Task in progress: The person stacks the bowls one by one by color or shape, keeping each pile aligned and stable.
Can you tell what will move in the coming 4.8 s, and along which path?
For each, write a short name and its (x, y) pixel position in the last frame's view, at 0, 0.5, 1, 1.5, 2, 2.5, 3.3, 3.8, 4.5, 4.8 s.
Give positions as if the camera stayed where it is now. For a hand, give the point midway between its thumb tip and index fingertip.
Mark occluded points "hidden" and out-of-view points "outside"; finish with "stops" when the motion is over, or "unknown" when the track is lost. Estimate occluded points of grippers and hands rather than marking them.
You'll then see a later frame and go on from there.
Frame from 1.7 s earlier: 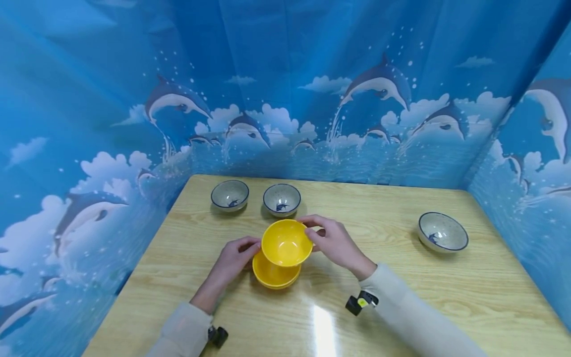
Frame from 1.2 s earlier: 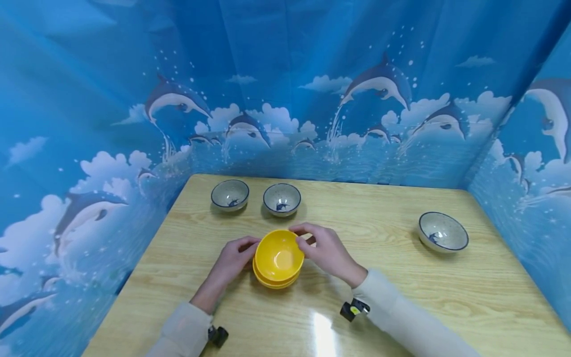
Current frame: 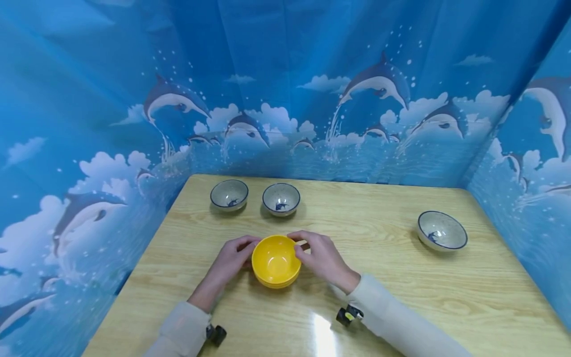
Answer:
right hand: (291, 242) (291, 242) (290, 242) (290, 241) (291, 241) (309, 234) (356, 217) (395, 204) (448, 204) (461, 208)

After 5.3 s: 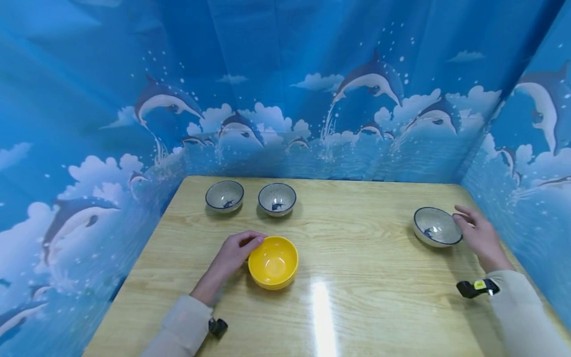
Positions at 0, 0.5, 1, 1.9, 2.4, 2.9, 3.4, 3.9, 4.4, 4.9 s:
gray ceramic bowl with blue rim: (438, 227) (438, 227) (437, 227) (416, 229) (397, 238) (382, 247) (375, 258) (372, 266) stops
right hand: (458, 209) (454, 218) (454, 220) (429, 220) (408, 225) (392, 233) (383, 240) (378, 246) stops

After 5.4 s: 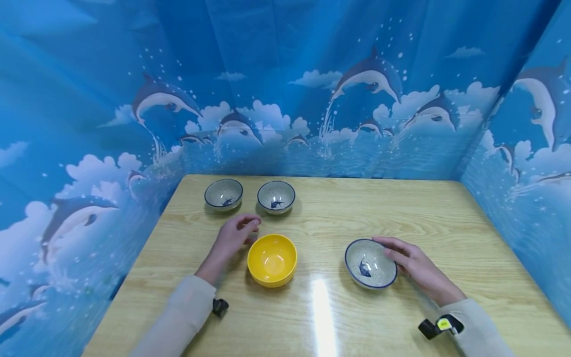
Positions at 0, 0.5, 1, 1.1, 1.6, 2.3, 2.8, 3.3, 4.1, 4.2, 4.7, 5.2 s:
gray ceramic bowl with blue rim: (276, 196) (276, 196) (276, 196) (276, 196) (276, 196) (276, 197) (276, 198) (273, 200) (276, 200) (278, 199) (284, 199) (298, 202)
left hand: (258, 218) (255, 207) (255, 197) (256, 196) (257, 193) (260, 194) (260, 195) (257, 197) (259, 195) (260, 194) (269, 192) (282, 193)

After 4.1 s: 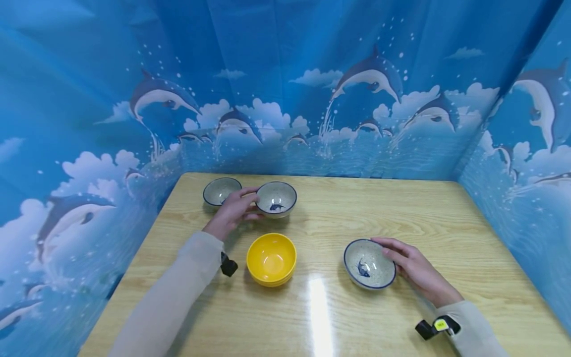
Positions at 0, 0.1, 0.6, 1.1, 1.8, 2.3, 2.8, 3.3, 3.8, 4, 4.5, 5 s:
gray ceramic bowl with blue rim: (276, 199) (277, 198) (284, 198) (298, 201) (318, 212) (339, 223) (353, 235) (362, 242) (366, 248) (367, 250) (367, 253) (370, 256)
left hand: (259, 194) (260, 193) (268, 191) (282, 192) (303, 198) (323, 210) (337, 221) (345, 227) (349, 233) (350, 236) (353, 237) (357, 238)

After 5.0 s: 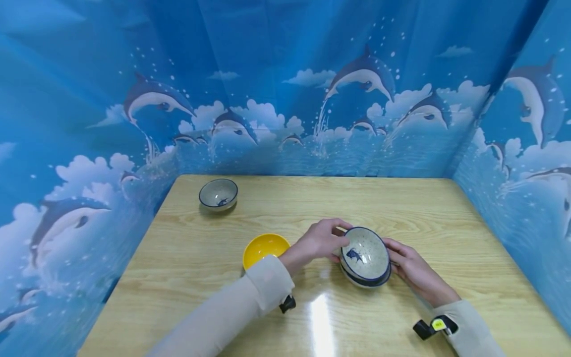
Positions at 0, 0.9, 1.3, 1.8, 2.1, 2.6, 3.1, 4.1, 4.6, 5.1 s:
left hand: (352, 237) (351, 241) (351, 238) (351, 239) (351, 239) (351, 239) (351, 234) (312, 197) (289, 191) (260, 186)

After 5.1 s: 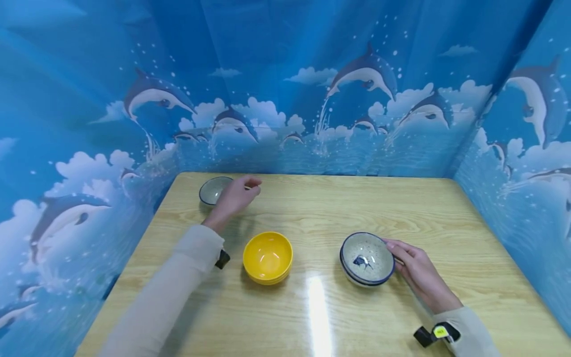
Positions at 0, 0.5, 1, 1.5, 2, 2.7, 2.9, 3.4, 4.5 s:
gray ceramic bowl with blue rim: (216, 190) (216, 190) (216, 190) (216, 190) (216, 190) (219, 192) (219, 192) (219, 193) (236, 194)
left hand: (260, 184) (233, 179) (214, 176) (205, 181) (201, 185) (201, 191) (200, 192) (201, 194) (218, 191)

